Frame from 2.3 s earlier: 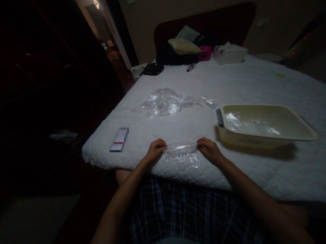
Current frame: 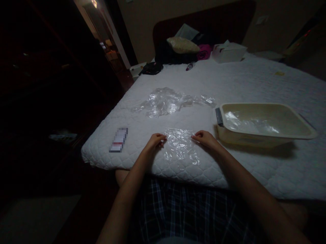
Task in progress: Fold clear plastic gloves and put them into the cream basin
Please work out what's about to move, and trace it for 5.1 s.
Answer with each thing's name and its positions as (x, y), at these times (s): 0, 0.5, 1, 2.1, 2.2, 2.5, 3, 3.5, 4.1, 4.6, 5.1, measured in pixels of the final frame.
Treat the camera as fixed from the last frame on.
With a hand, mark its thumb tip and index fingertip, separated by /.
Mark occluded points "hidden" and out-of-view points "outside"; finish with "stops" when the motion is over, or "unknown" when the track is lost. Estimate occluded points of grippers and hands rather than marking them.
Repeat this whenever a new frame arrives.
clear plastic glove: (181, 146) (181, 147) (181, 152) (176, 151) (177, 151) (177, 151) (180, 151) (181, 149) (182, 150) stops
right hand: (192, 137)/(196, 137) (191, 140)/(193, 139) (196, 143)/(196, 143) (183, 144)/(185, 146) (184, 146)/(187, 147) (185, 146)/(188, 147) (192, 142)/(191, 145) (196, 145)/(198, 141) (194, 147)/(196, 146) (195, 145)/(194, 144) (202, 153)/(193, 151)

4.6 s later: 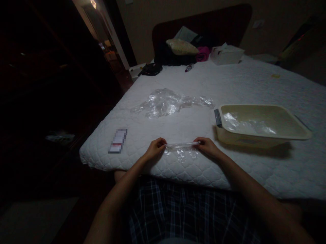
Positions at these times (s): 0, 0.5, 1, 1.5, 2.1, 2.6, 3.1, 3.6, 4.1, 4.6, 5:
clear plastic glove: (181, 150) (181, 152) (183, 153) (180, 155) (180, 153) (180, 147) (178, 151) (180, 151) (181, 150) (182, 144) (182, 142)
left hand: (166, 146)/(167, 144) (165, 156)/(170, 153) (168, 156)/(172, 151) (171, 168)/(177, 157) (169, 167)/(174, 155) (168, 168)/(174, 159) (164, 164)/(170, 160) (172, 155)/(176, 152) (173, 154)/(177, 151) (179, 149)/(177, 151) (179, 147)/(177, 150)
right hand: (194, 145)/(194, 145) (201, 153)/(193, 152) (197, 144)/(192, 144) (185, 165)/(182, 150) (190, 154)/(185, 144) (190, 145)/(188, 132) (188, 158)/(182, 155) (187, 159)/(181, 157) (186, 158)/(184, 156) (187, 151)/(187, 147) (188, 150)/(183, 146)

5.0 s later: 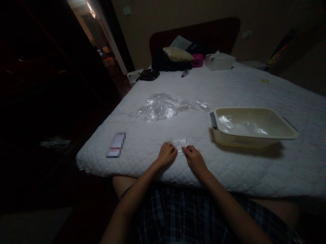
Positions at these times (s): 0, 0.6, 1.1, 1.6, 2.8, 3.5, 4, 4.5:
clear plastic glove: (180, 144) (180, 144) (179, 146) (181, 146) (185, 150) (187, 148) (189, 145) (185, 147)
left hand: (177, 150)/(176, 153) (178, 150)/(176, 152) (173, 149)/(175, 143) (177, 151)/(182, 145) (182, 148)/(183, 151) (180, 144)/(182, 146) (176, 147)/(178, 146) (187, 150)/(181, 141)
right hand: (186, 153)/(181, 149) (186, 155)/(180, 147) (185, 155)/(180, 148) (185, 155)/(182, 146) (190, 150)/(191, 143) (191, 146)/(191, 145) (192, 143)/(193, 142) (189, 145)/(190, 144)

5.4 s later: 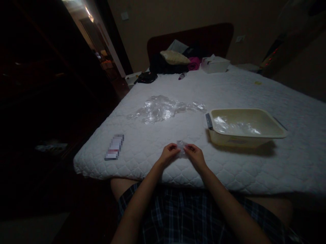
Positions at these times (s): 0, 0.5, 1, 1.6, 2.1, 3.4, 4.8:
clear plastic glove: (181, 148) (205, 130) (225, 130) (243, 129) (241, 129) (240, 130) hidden
left hand: (180, 150)/(178, 148) (178, 146)/(177, 148) (178, 146)/(178, 149) (178, 146)/(178, 149) (178, 146)/(178, 150) (177, 147)/(178, 150) (154, 137)/(156, 138)
right hand: (184, 148)/(185, 146) (210, 130)/(212, 129) unknown

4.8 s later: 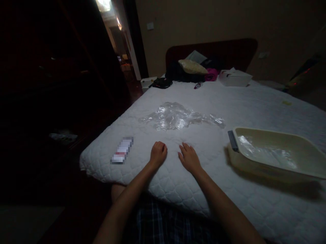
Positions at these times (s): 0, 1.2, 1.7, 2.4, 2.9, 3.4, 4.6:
clear plastic glove: (172, 122) (177, 126) (184, 163) (189, 169) (197, 168) (187, 169) (190, 175)
left hand: (166, 146)/(167, 147) (167, 124)/(169, 123) (174, 146)/(174, 148) (176, 147)/(176, 151) (177, 148)/(186, 155) (180, 153)/(179, 155) (181, 160)/(184, 152)
right hand: (179, 153)/(179, 146) (181, 152)/(180, 146) (201, 145)/(193, 144) (191, 154)/(191, 154) (199, 164)/(198, 157) (196, 156)/(196, 150) (196, 160)/(193, 153)

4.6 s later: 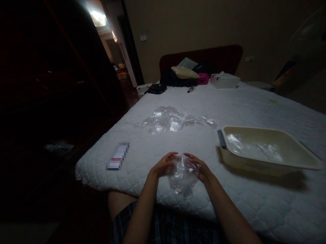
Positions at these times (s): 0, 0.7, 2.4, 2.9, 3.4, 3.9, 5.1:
clear plastic glove: (183, 176) (182, 173) (185, 174) (183, 169) (184, 170) (185, 169) (191, 167)
left hand: (174, 161)/(177, 154) (173, 156)/(177, 155) (170, 154)/(169, 159) (171, 155)/(167, 161) (166, 159)/(162, 162) (163, 163)/(162, 162) (157, 159)/(159, 155)
right hand: (189, 161)/(186, 155) (191, 162)/(189, 149) (189, 149)/(191, 151) (189, 149)/(193, 151) (190, 148)/(193, 152) (194, 148)/(197, 152) (163, 167)/(161, 168)

